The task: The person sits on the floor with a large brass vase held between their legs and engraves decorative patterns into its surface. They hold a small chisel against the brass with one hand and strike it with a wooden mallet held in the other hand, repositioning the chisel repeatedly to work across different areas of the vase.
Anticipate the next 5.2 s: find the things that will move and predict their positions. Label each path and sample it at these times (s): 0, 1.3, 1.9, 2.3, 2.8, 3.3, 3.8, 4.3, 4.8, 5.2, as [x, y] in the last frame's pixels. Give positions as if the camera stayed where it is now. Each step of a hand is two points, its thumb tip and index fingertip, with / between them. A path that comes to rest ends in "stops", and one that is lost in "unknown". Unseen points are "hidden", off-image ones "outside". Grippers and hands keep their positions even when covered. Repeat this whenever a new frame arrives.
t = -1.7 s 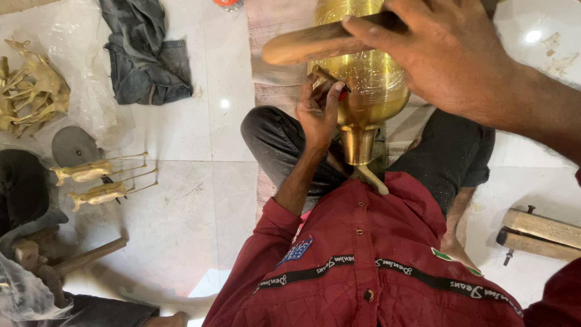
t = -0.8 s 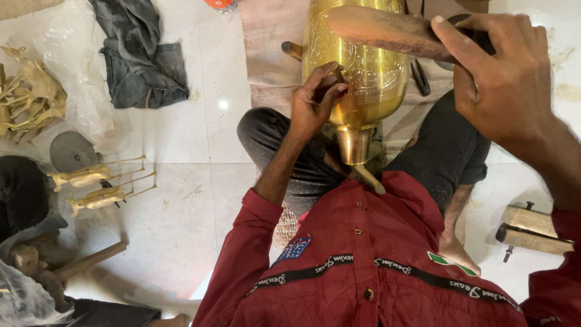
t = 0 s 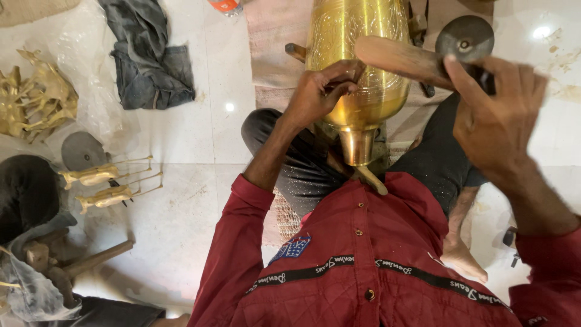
wooden mallet stick: [440, 69] [423, 80] [410, 81] [425, 87] [417, 90] [432, 98] [421, 117] [438, 107] [450, 86] [456, 61]
small metal chisel: [354, 75] [282, 77] [277, 86] [281, 79] [277, 78] [270, 59] [384, 82] [390, 84] [392, 79] [381, 68]
left hand: [355, 88]/[358, 60] [281, 67]/[284, 68] [277, 79]/[276, 80] [282, 72]/[280, 71] [279, 73]/[275, 71] [281, 59]/[268, 51] [372, 82]/[399, 72] [377, 87]/[408, 75] [378, 85]/[402, 73] [366, 75]/[391, 54]
right hand: [469, 88]/[454, 67] [411, 77]/[407, 69] [406, 73]/[395, 70] [413, 90]/[410, 83] [401, 94]/[404, 93] [417, 104]/[420, 101] [425, 144]/[433, 110] [444, 135]/[453, 103] [459, 119]/[466, 84] [462, 92]/[473, 47]

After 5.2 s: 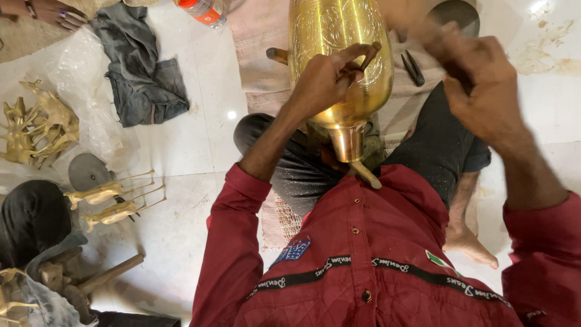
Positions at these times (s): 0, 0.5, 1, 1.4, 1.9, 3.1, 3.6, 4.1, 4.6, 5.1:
wooden mallet stick: [438, 47] [424, 41] [435, 59] [443, 48] [445, 52] [459, 91] [420, 101] [442, 81] [439, 60] [419, 41]
small metal chisel: [366, 62] [348, 68] [341, 74] [342, 75] [358, 69] [386, 73] [367, 70] [370, 71] [367, 67] [343, 70]
left hand: [352, 70]/[374, 47] [349, 80]/[345, 55] [346, 83]/[333, 60] [346, 81]/[334, 61] [349, 80]/[359, 49] [374, 79]/[398, 59] [359, 76]/[378, 53] [361, 81]/[380, 58] [355, 74]/[373, 54] [342, 79]/[338, 51]
right hand: [447, 78]/[452, 32] [452, 54]/[428, 31] [457, 74]/[437, 53] [462, 59]/[436, 42] [479, 71]/[448, 41] [450, 119]/[472, 83] [426, 131]/[433, 96] [442, 111]/[456, 76] [460, 91]/[452, 52] [451, 50]/[416, 31]

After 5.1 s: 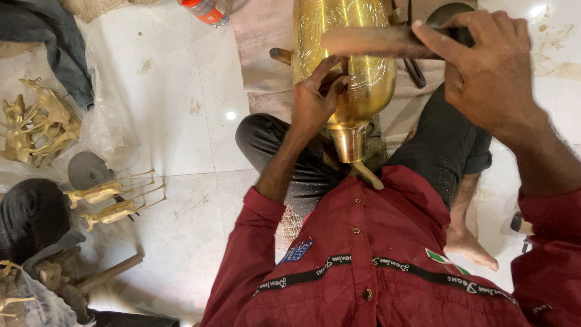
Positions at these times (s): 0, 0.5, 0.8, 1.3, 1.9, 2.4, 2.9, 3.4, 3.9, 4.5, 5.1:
wooden mallet stick: [422, 43] [427, 54] [414, 34] [448, 55] [423, 106] [436, 98] [413, 100] [438, 76] [429, 41] [406, 44] [396, 25]
small metal chisel: [345, 71] [338, 78] [338, 78] [362, 69] [380, 74] [383, 76] [360, 70] [364, 73] [351, 68] [332, 76] [330, 80]
left hand: [344, 80]/[340, 52] [343, 84]/[332, 64] [342, 85]/[330, 65] [355, 78]/[364, 55] [367, 80]/[393, 61] [366, 71]/[394, 64] [353, 77]/[371, 55] [355, 82]/[375, 57] [346, 81]/[354, 54] [337, 85]/[322, 60] [337, 87]/[321, 69]
right hand: [453, 52]/[419, 33] [450, 66]/[425, 45] [455, 59]/[428, 34] [454, 86]/[467, 40] [436, 136]/[438, 101] [444, 129]/[449, 93] [426, 128]/[428, 95] [448, 107]/[455, 68] [445, 72]/[449, 23] [439, 52]/[406, 36] [435, 45]/[407, 30]

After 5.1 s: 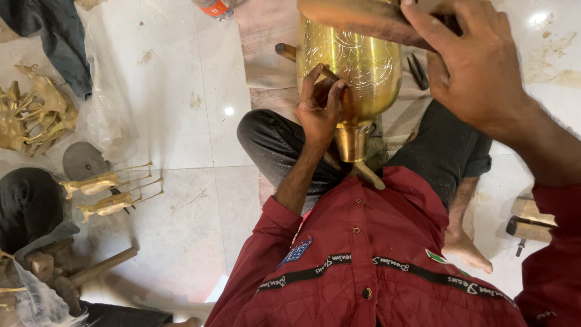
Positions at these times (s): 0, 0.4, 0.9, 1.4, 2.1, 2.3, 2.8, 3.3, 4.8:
wooden mallet stick: [404, 25] [430, 44] [425, 101] [461, 97] [422, 99] [424, 94] [440, 67] [441, 45] [396, 37]
small metal chisel: [334, 78] [348, 74] [376, 75] [382, 79] [359, 75] [358, 74] [359, 75] [351, 70] [327, 80]
left hand: [340, 85]/[325, 66] [348, 82]/[345, 56] [363, 81]/[386, 61] [367, 84]/[391, 68] [349, 79]/[369, 56] [348, 82]/[367, 59] [350, 83]/[368, 58] [345, 82]/[353, 57] [332, 86]/[317, 68]
right hand: [442, 47]/[415, 31] [451, 52]/[421, 37] [438, 130]/[440, 95] [445, 123]/[471, 93] [434, 129]/[439, 95] [439, 118]/[441, 88] [454, 97]/[458, 60] [446, 76]/[460, 32] [412, 48]/[377, 33]

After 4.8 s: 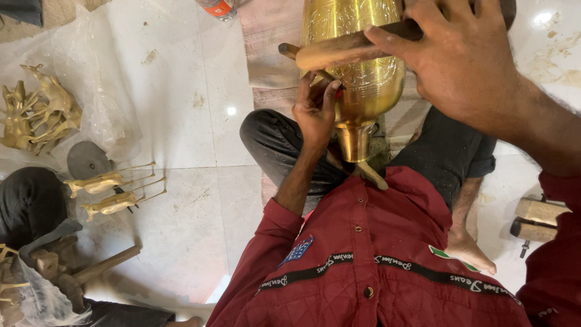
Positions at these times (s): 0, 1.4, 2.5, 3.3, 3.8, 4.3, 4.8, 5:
wooden mallet stick: [399, 36] [430, 95] [426, 103] [421, 67] [420, 68] [429, 74] [426, 80] [425, 82]
small metal chisel: [330, 80] [372, 80] [316, 45] [279, 79] [270, 84] [280, 85] [280, 80] [278, 79]
left hand: [335, 86]/[320, 67] [362, 83]/[382, 69] [321, 46]/[324, 40] [281, 71]/[278, 68] [274, 79]/[270, 77] [278, 78]/[283, 75] [281, 73]/[283, 71] [280, 68]/[280, 69]
right hand: [416, 47]/[381, 32] [440, 123]/[447, 92] [426, 134]/[441, 98] [410, 68]/[399, 66] [408, 70]/[400, 71] [415, 83]/[407, 81] [408, 91]/[405, 82] [404, 93]/[405, 82]

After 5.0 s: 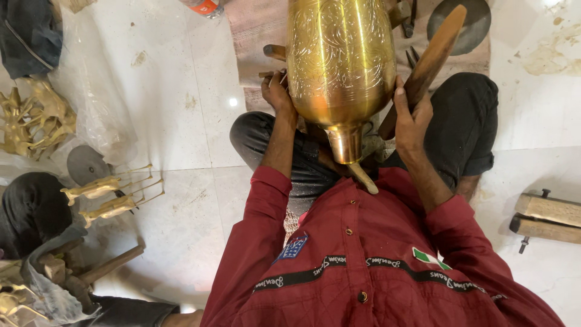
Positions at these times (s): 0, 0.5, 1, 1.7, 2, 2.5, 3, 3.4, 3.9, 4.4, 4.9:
wooden mallet stick: [421, 76] [452, 96] [428, 110] [447, 85] [459, 60] [451, 27] [444, 61] [464, 51] [460, 57] [427, 108] [450, 91]
small metal chisel: [272, 74] [331, 63] [389, 68] [389, 67] [378, 59] [357, 58] [349, 68] [351, 71] [367, 63] [391, 64] [395, 66]
left hand: [273, 64]/[273, 64] [345, 64]/[346, 40] [374, 80]/[399, 56] [375, 75]/[395, 61] [363, 70]/[382, 50] [347, 77]/[356, 46] [352, 79]/[344, 53] [352, 79]/[342, 56] [356, 75]/[369, 50] [379, 74]/[401, 51] [378, 73]/[404, 54]
right hand: [399, 89]/[400, 77] [426, 127]/[445, 101] [426, 137]/[443, 104] [449, 114]/[459, 77] [463, 91]/[474, 54] [479, 68]/[454, 36] [461, 77]/[446, 52] [474, 62]/[451, 44] [487, 77]/[463, 46] [435, 135]/[438, 99] [448, 118]/[460, 81]

